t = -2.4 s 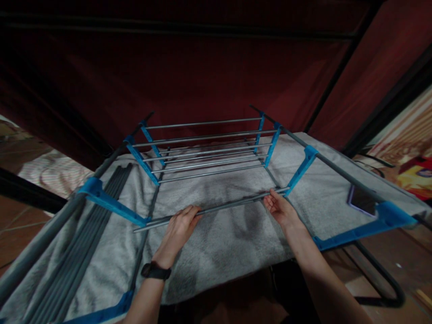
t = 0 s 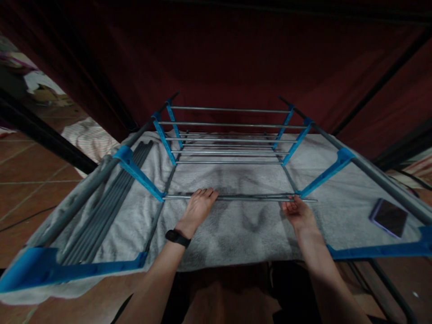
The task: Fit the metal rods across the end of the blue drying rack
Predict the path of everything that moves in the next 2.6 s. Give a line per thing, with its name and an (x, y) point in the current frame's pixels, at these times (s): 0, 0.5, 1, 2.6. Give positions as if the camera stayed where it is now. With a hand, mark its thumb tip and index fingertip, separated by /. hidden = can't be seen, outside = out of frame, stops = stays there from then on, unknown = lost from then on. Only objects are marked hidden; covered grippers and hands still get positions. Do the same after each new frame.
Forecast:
right hand: (293, 199)/(296, 199) (290, 198)/(292, 196) (289, 195)/(292, 196) (282, 195)/(284, 192)

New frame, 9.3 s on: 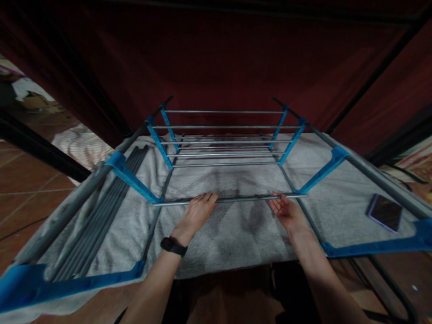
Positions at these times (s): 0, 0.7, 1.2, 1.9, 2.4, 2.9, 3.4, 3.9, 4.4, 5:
grey metal rod: (230, 200) (232, 200) (232, 200) (230, 201) (226, 200) stops
left hand: (213, 204)/(216, 203) (211, 204)/(217, 205) (211, 204)/(217, 204) (211, 205)/(218, 204) (213, 204)/(216, 202) (209, 203)/(211, 202) (207, 207)/(209, 204) stops

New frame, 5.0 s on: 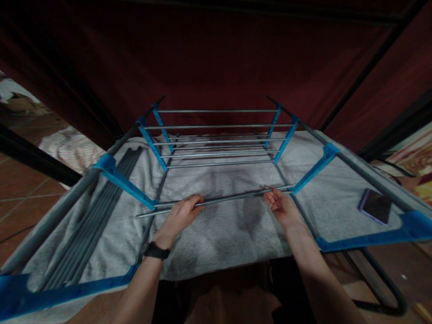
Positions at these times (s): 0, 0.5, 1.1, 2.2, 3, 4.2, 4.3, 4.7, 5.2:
left hand: (202, 207)/(203, 205) (200, 208)/(202, 204) (200, 206)/(203, 203) (200, 205)/(204, 205) (201, 204)/(204, 205) (201, 203)/(205, 203) (201, 203)/(205, 203) (198, 201)/(201, 198) (194, 203)/(196, 202)

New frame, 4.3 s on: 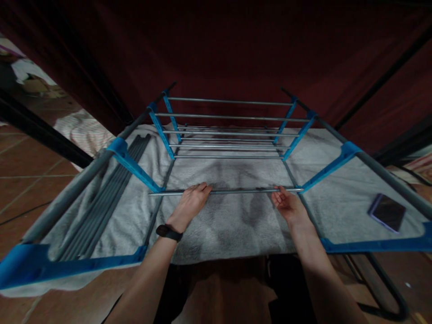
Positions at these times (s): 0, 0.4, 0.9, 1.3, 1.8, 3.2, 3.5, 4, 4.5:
grey metal rod: (227, 192) (227, 190) (225, 188) (227, 192) (227, 193) (243, 189) (227, 183) (171, 158) (247, 117)
left hand: (207, 194)/(210, 194) (204, 191)/(207, 189) (200, 194)/(201, 193) (201, 201)/(204, 199) (190, 200)/(196, 197) (188, 180)/(183, 177) (205, 177)/(202, 174) (225, 182)/(224, 174) (221, 183)/(221, 170)
right hand: (279, 191)/(281, 188) (281, 189)/(284, 188) (282, 183)/(288, 183) (279, 180)/(283, 179) (281, 183)/(285, 183) (301, 198)/(304, 193) (286, 197)/(289, 192) (253, 200)/(251, 200) (262, 196)/(260, 193)

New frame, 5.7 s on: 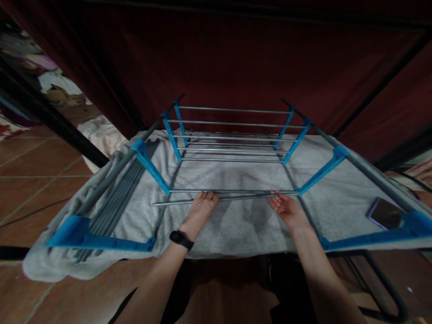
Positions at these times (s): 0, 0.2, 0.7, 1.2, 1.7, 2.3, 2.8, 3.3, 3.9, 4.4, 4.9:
grey metal rod: (227, 199) (229, 198) (236, 198) (238, 199) (239, 198) (238, 199) (239, 199) (243, 202) (245, 204) stops
left hand: (209, 203)/(218, 202) (209, 203)/(218, 202) (209, 203)/(217, 202) (209, 203)/(215, 202) (209, 204)/(216, 203) (209, 204)/(216, 203) (208, 205)/(216, 202) (208, 208)/(214, 203) (198, 211)/(205, 204) stops
right hand: (276, 196)/(279, 192) (282, 196)/(284, 193) (290, 195)/(291, 193) (292, 197)/(294, 194) (294, 196)/(296, 195) (293, 197)/(295, 194) (294, 197)/(297, 197) (298, 200)/(300, 199) (301, 204)/(303, 202) stops

